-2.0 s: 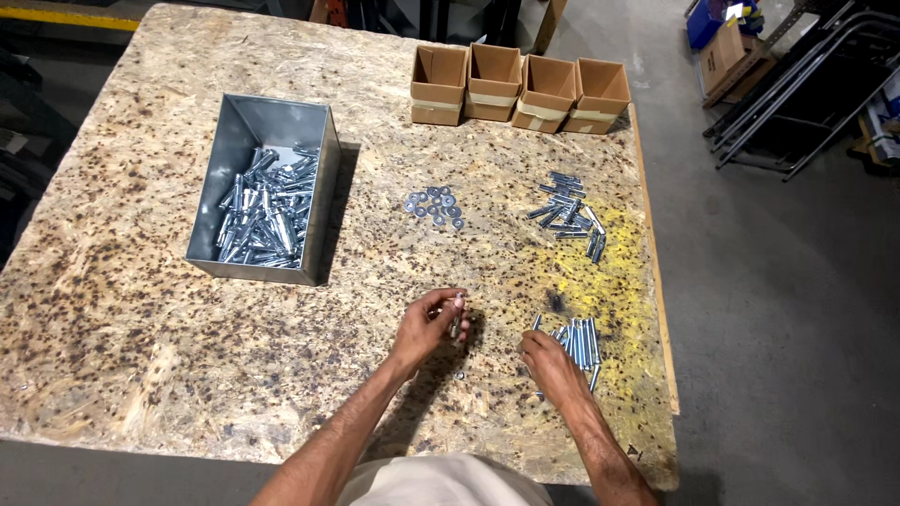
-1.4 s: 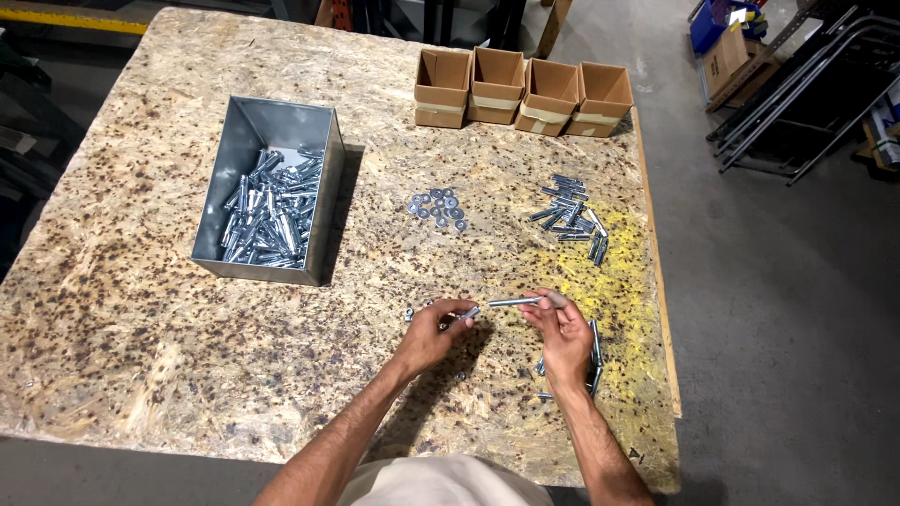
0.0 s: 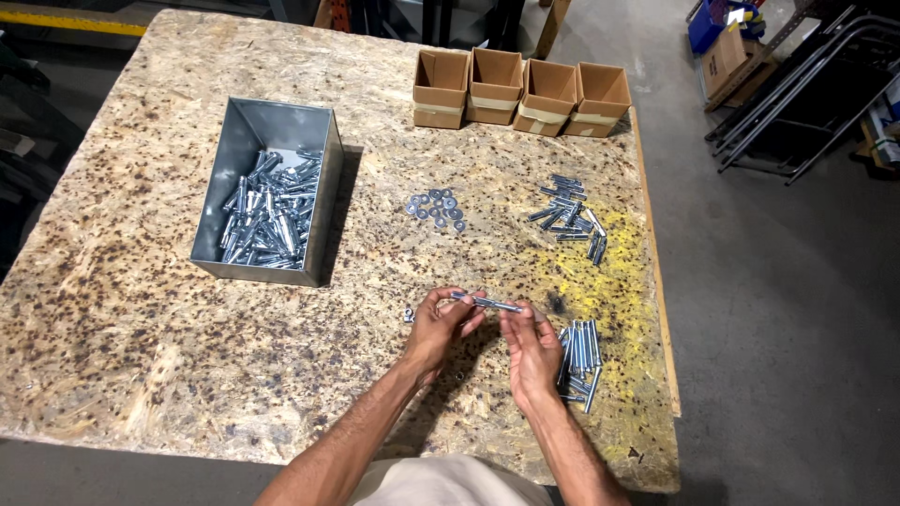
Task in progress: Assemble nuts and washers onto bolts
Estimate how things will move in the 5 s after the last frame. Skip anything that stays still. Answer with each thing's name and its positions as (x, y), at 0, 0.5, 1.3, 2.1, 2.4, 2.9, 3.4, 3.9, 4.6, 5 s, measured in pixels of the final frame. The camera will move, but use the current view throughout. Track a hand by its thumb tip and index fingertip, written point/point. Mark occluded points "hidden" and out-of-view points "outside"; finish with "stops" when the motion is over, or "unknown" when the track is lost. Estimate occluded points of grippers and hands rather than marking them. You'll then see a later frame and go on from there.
steel bolt: (498, 305) (487, 309) (513, 300) (478, 316) (476, 315) (489, 315) (501, 324) (501, 320) (497, 315) (503, 303)
metal anchor sleeve: (471, 299) (473, 305) (467, 305) (468, 314) (468, 313) (486, 312) (500, 321) (498, 317) (496, 313) (501, 302)
left hand: (469, 298)/(460, 291) (482, 307)/(472, 302) (465, 315)/(474, 302) (473, 325)/(474, 303) (469, 324)/(471, 299) (454, 314)/(460, 288) (444, 275)/(448, 287) (427, 251)/(441, 219) (442, 250)/(444, 233) (474, 277)/(478, 276)
right hand: (528, 315)/(526, 305) (511, 312)/(504, 313) (542, 304)/(543, 288) (491, 327)/(498, 314) (487, 331)/(494, 312) (501, 332)/(500, 320) (512, 347)/(509, 337) (512, 343)/(510, 333) (510, 340)/(509, 329) (513, 331)/(514, 320)

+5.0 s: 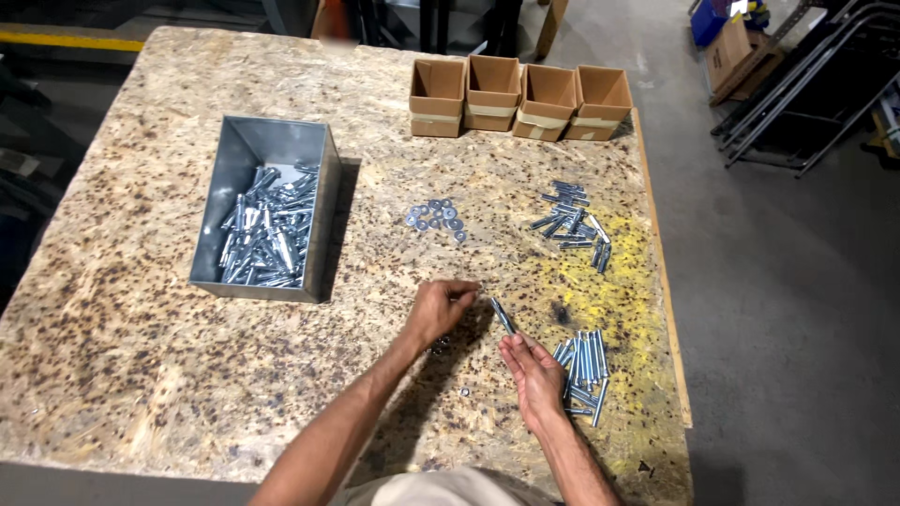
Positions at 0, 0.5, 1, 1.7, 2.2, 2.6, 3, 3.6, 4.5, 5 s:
flat steel washer: (478, 291) (487, 306) (493, 310) (509, 309) (510, 311) (495, 313) (497, 318) stops
steel hex nut: hidden hidden hidden hidden (465, 301) (491, 311) stops
left hand: (473, 291)/(478, 290) (484, 309)/(488, 301) (489, 317)/(491, 294) (448, 317)/(456, 314) (464, 299)/(467, 293) (492, 318)/(493, 309) (479, 323)/(499, 314) (473, 316)/(499, 303) (462, 316)/(487, 315) (487, 317)/(490, 305)

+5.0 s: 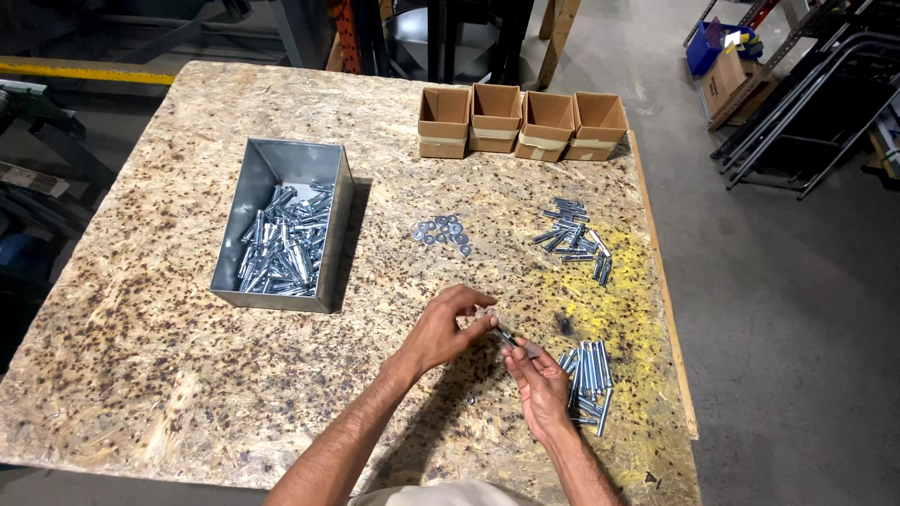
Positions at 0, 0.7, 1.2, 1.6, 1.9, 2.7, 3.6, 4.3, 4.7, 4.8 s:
steel bolt: (506, 337) (503, 338) (497, 335) (493, 334) (485, 326) (485, 328) (485, 310) (260, 254) hidden hidden
metal anchor sleeve: (505, 336) (502, 336) (496, 332) (491, 332) (483, 323) (482, 326) (483, 307) (259, 253) hidden hidden
flat steel washer: (495, 327) (492, 325) (486, 318) (484, 318) (475, 308) (468, 309) (477, 293) hidden hidden hidden
steel hex nut: (492, 323) (489, 321) (483, 316) (483, 314) (473, 304) (465, 305) (476, 290) hidden hidden hidden
left hand: (491, 321)/(494, 311) (490, 318)/(489, 316) (483, 310)/(479, 316) (485, 309)/(480, 316) (474, 302)/(470, 310) (467, 299)/(464, 313) (487, 325)/(478, 286) (284, 251)/(263, 228) (281, 261)/(269, 249) (273, 263)/(270, 250)
right hand: (515, 356)/(518, 339) (513, 361)/(515, 345) (500, 356)/(504, 339) (498, 356)/(492, 348) (492, 349)/(494, 331) (490, 352)/(496, 329) (502, 335)/(480, 341) (519, 353)/(501, 360) stops

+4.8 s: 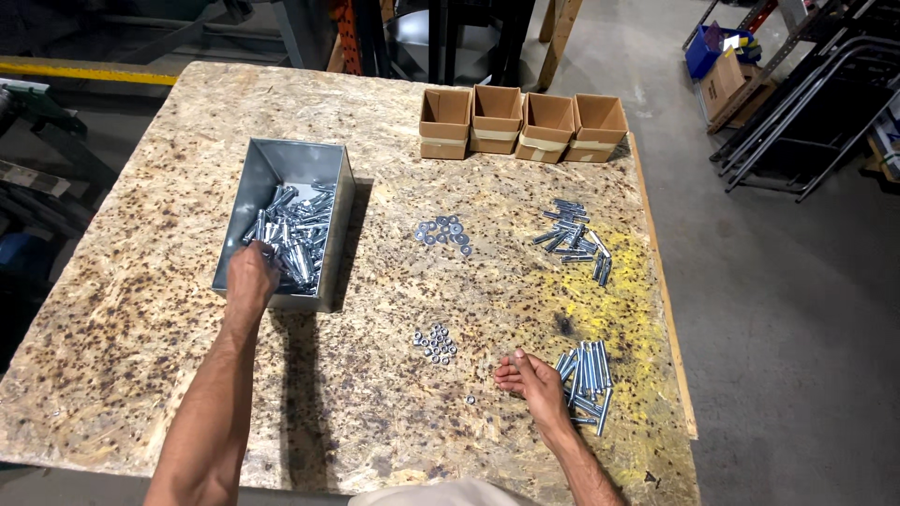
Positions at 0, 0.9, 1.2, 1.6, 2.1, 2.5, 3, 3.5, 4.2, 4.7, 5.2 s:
steel bolt: (564, 361) (564, 361) (564, 361) (564, 361) (554, 371) (518, 363) (491, 341) (491, 331) (489, 331) (483, 322) (471, 343)
metal anchor sleeve: hidden hidden hidden hidden hidden hidden hidden hidden (574, 256) (544, 275) (513, 314)
left hand: (272, 264)/(269, 250) (434, 312)/(440, 303) (476, 359)/(485, 358) (497, 389)/(500, 386) (494, 383)/(500, 380) (500, 372)/(500, 383) (481, 368)/(486, 370) (481, 365)/(486, 368) (479, 367)/(482, 370) (467, 349)/(476, 353) (462, 362)/(468, 357)
right hand: (518, 356)/(501, 361) (510, 373)/(502, 360) (539, 372)/(536, 357) (569, 371)/(569, 356) (540, 399)/(564, 356) (508, 397)/(531, 349) (524, 330)/(529, 306) (618, 323)/(635, 318) (569, 276)/(572, 262) (545, 288)/(536, 273) (518, 314)/(524, 292)

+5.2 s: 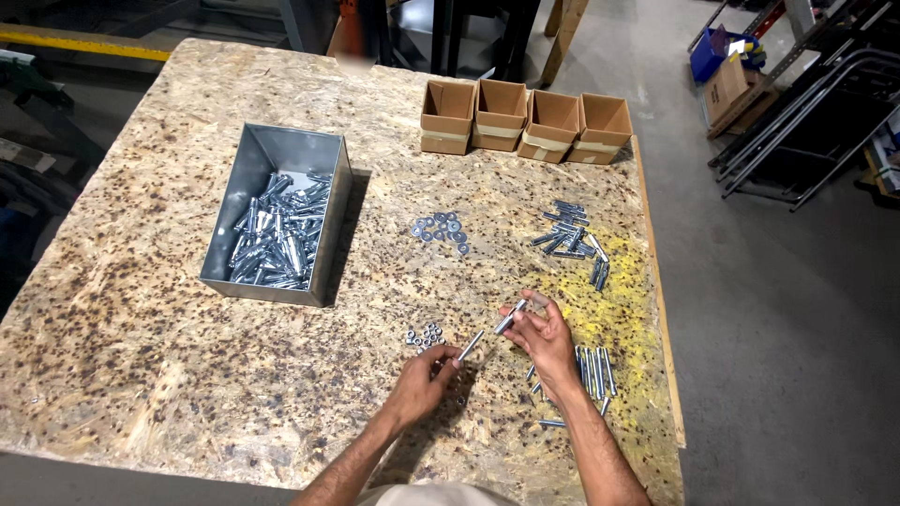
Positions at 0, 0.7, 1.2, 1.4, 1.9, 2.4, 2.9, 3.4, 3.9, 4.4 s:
steel bolt: (468, 347) (478, 345) (469, 335) (467, 329) (473, 334) (478, 342) (477, 337) (486, 336) stops
metal anchor sleeve: (510, 316) (509, 316) (507, 316) (504, 325) (505, 336) (497, 337) (477, 331) (486, 332) stops
left hand: (456, 363)/(462, 357) (463, 363)/(470, 356) (451, 348)/(458, 342) (445, 339)/(454, 331) (450, 338)/(458, 335) (470, 356)/(469, 341) (482, 369)/(473, 330) (477, 352)/(470, 329) (414, 251)/(422, 233) (409, 243)/(425, 231)
right hand: (516, 317)/(522, 294) (518, 316)/(522, 293) (513, 325)/(509, 303) (508, 335)/(497, 320) (504, 341)/(494, 332) (488, 349)/(490, 315) (481, 356)/(482, 333) (486, 354)/(488, 333) (493, 348)/(493, 329) (490, 346)/(492, 328)

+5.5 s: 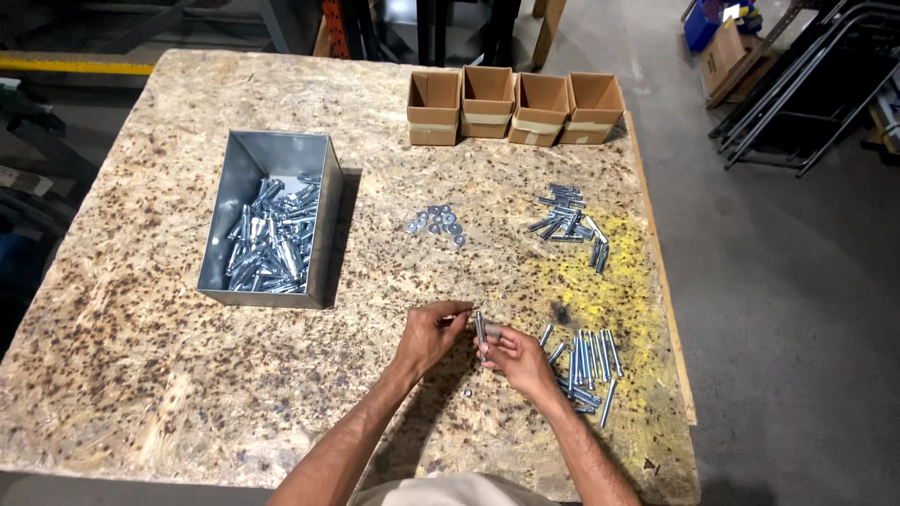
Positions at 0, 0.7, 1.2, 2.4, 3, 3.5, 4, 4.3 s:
steel bolt: (481, 335) (491, 324) (490, 328) (482, 327) (483, 311) (486, 305) (491, 315) (501, 320)
metal anchor sleeve: (481, 330) (491, 321) (490, 325) (482, 324) (481, 308) (485, 302) (490, 314) (499, 319)
flat steel washer: (471, 311) (488, 310) (489, 314) (479, 314) (474, 293) (473, 289) (487, 307) hidden
steel hex nut: hidden hidden hidden (474, 312) (470, 290) (468, 287) (485, 304) (491, 313)
left hand: (466, 320)/(475, 313) (442, 322)/(454, 311) (448, 334)/(450, 329) (473, 317)/(480, 303) (474, 300)/(479, 282) (469, 291)/(473, 271) (478, 314)/(492, 295) (483, 314)/(496, 304)
right hand: (483, 349)/(484, 329) (498, 338)/(499, 320) (498, 340)/(499, 324) (488, 341)/(491, 320) (491, 334)/(498, 314) (495, 326)/(503, 306) (498, 335)/(497, 316) (497, 332)/(495, 314)

